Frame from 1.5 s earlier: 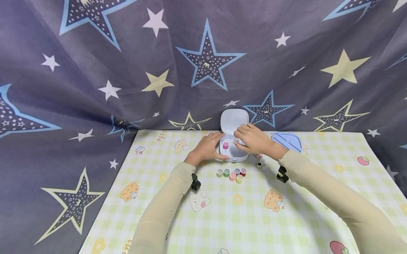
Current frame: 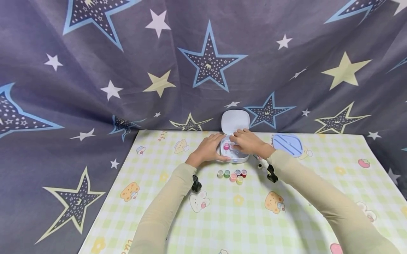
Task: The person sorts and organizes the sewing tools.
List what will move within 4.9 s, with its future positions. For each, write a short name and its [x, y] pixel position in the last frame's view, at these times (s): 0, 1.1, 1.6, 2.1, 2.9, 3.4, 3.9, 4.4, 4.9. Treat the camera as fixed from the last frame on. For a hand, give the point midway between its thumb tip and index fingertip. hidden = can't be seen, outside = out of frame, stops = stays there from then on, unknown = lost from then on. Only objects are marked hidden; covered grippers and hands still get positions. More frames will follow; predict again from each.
right hand: [227, 144] [227, 144] [226, 143] [227, 144] [228, 144] [233, 156] [238, 172] stops

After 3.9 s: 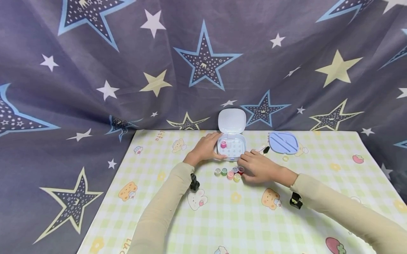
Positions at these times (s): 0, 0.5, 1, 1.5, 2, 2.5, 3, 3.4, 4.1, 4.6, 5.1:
red thread spool: [241, 171] [241, 171] [240, 171] [241, 170] [241, 169] [241, 160] [238, 145] [235, 141] stops
right hand: [235, 170] [234, 171] [234, 171] [235, 171] [236, 169] [235, 159] [233, 144] stops

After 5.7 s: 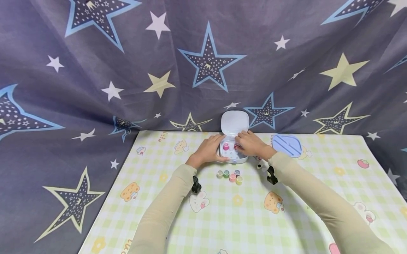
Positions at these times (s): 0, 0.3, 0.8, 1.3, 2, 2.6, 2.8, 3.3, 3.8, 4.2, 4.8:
right hand: [232, 146] [232, 146] [232, 147] [232, 147] [232, 147] [232, 146] [229, 148] [231, 167] [234, 178] stops

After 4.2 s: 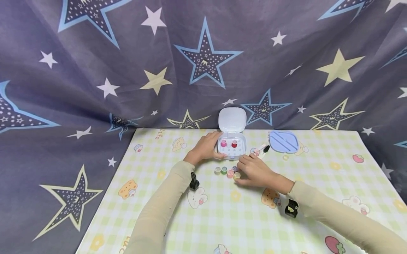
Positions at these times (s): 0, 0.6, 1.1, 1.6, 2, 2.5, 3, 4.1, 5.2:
yellow thread spool: [237, 176] [239, 174] [241, 173] [241, 173] [242, 173] [244, 157] [244, 143] [242, 141] [240, 142]
right hand: [232, 175] [234, 174] [235, 173] [235, 173] [235, 173] [239, 155] [237, 142] [236, 142] [234, 143]

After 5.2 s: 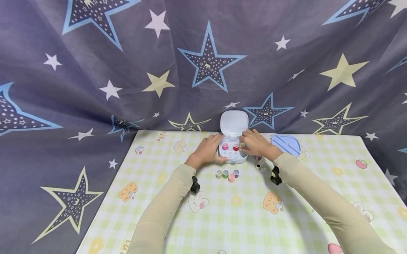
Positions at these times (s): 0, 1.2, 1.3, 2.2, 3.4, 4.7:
right hand: [236, 146] [235, 146] [235, 146] [237, 146] [230, 172] [232, 174]

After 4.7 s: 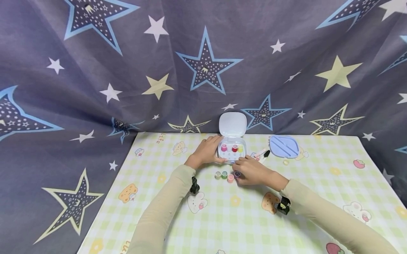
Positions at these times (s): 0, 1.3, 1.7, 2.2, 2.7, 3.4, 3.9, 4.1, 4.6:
purple thread spool: [237, 174] [237, 174] [238, 174] [238, 172] [236, 156] [230, 149] [227, 149] stops
right hand: [231, 175] [230, 175] [230, 175] [231, 172] [230, 154] [224, 148] [223, 149] stops

